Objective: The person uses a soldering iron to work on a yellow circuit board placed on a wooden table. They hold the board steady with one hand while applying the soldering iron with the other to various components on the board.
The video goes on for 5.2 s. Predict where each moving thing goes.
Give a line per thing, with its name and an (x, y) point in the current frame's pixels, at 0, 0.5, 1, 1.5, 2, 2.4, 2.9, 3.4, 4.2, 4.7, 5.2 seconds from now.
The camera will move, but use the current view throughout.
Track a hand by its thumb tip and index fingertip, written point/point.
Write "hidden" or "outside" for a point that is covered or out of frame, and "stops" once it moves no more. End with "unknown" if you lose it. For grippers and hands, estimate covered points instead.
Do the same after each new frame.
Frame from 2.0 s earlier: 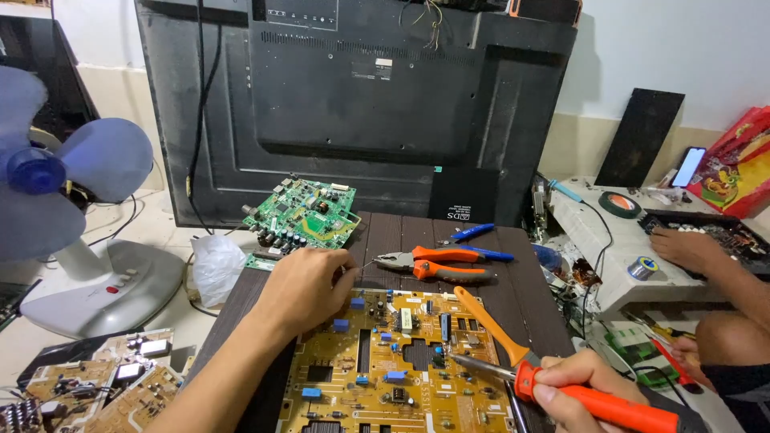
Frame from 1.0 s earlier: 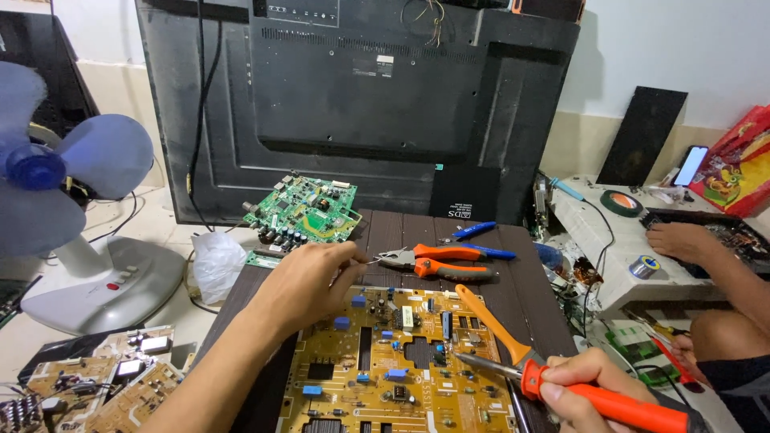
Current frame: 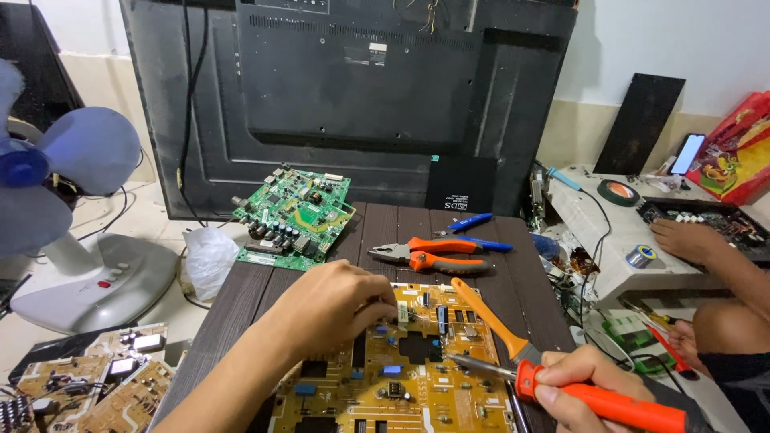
soldering iron with orange-red handle: (570, 395) (575, 391) (571, 392) (574, 385) (570, 386) (572, 384) (571, 385) (567, 379) (571, 385) stops
left hand: (394, 309)/(391, 312) (386, 308)/(377, 308) stops
right hand: (543, 385)/(544, 384) (551, 385)/(545, 382) (548, 386)/(544, 381) (550, 375)/(544, 374) (546, 375)/(541, 376) (546, 375)/(543, 373) (544, 373)/(540, 375) (543, 367)/(543, 366) (547, 376)/(545, 378) (551, 376)/(549, 373) (549, 382)/(547, 382)

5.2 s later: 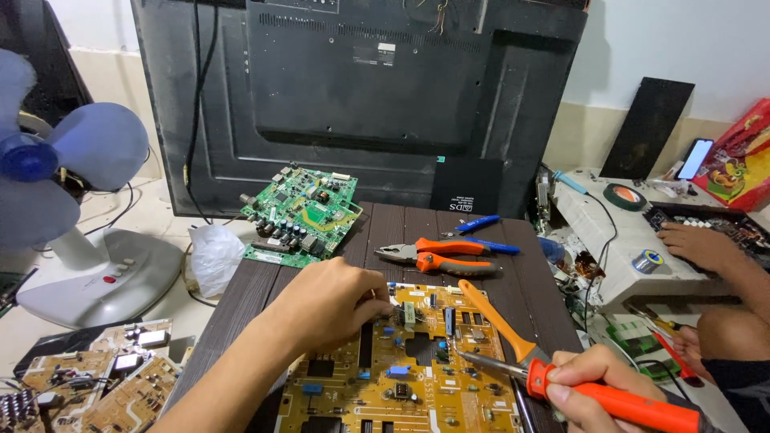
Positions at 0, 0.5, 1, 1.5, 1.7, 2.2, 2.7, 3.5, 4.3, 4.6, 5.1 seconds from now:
soldering iron with orange-red handle: (582, 392) (583, 389) (575, 381) (578, 385) (575, 381) (574, 383) (579, 390) (583, 392) (592, 394) (581, 393) (599, 393)
right hand: (556, 385)/(554, 385) (560, 379)/(555, 374) (550, 373)/(551, 369) (549, 377)/(550, 377) (550, 369)/(550, 367) (547, 372)/(549, 370) (554, 383)/(549, 381) (558, 385)/(556, 378) (564, 383)/(560, 398) (554, 388)/(554, 384) (574, 389)/(576, 385)

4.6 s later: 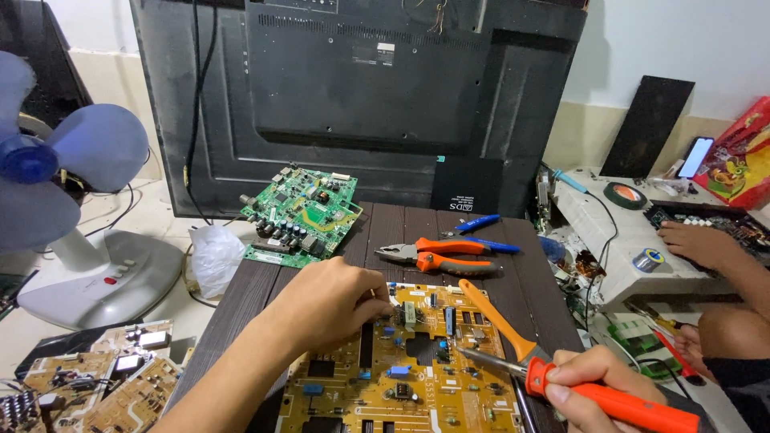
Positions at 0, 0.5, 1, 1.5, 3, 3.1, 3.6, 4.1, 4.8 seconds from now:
soldering iron with orange-red handle: (582, 392) (600, 392) (566, 361) (524, 376) (561, 399) (560, 399) (566, 399) stops
left hand: (386, 306)/(377, 304) (387, 305)/(376, 307) (347, 298)/(336, 310) (341, 292)/(346, 296) (405, 335)/(409, 335) (408, 330)/(411, 333) (402, 325)/(406, 328) stops
right hand: (555, 387)/(555, 383) (575, 388)/(577, 384) (550, 347)/(554, 340) (520, 405)/(525, 382) (577, 386)/(574, 407) (575, 387)/(576, 409) (586, 390)/(578, 405) (588, 403)/(573, 409) (598, 406)/(573, 408)

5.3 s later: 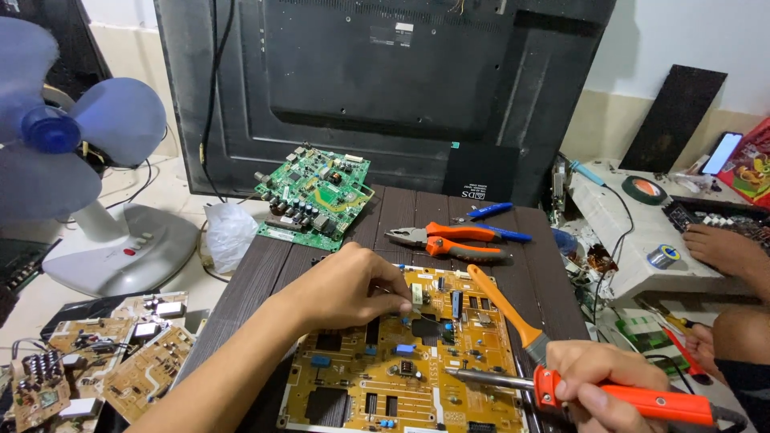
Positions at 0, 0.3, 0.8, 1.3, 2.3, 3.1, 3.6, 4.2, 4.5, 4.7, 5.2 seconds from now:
soldering iron with orange-red handle: (553, 387) (569, 387) (556, 387) (570, 385) (566, 385) (559, 385) stops
left hand: (408, 307)/(407, 306) (409, 306)/(408, 308) (408, 306)/(407, 308) (426, 336)/(418, 335) (423, 344)/(417, 340) (419, 344)/(418, 341) (418, 344)/(415, 341) (417, 345)/(416, 342) (417, 345)/(414, 342) stops
right hand: (584, 389)/(561, 391) (603, 380)/(577, 384) (587, 385)/(563, 389) (603, 387)/(579, 385) (602, 385)/(576, 390) (593, 384)/(566, 385) (593, 382)/(571, 383) (591, 378)/(564, 382) (594, 383)/(567, 383) (595, 381)/(570, 386) (589, 383)/(565, 387)

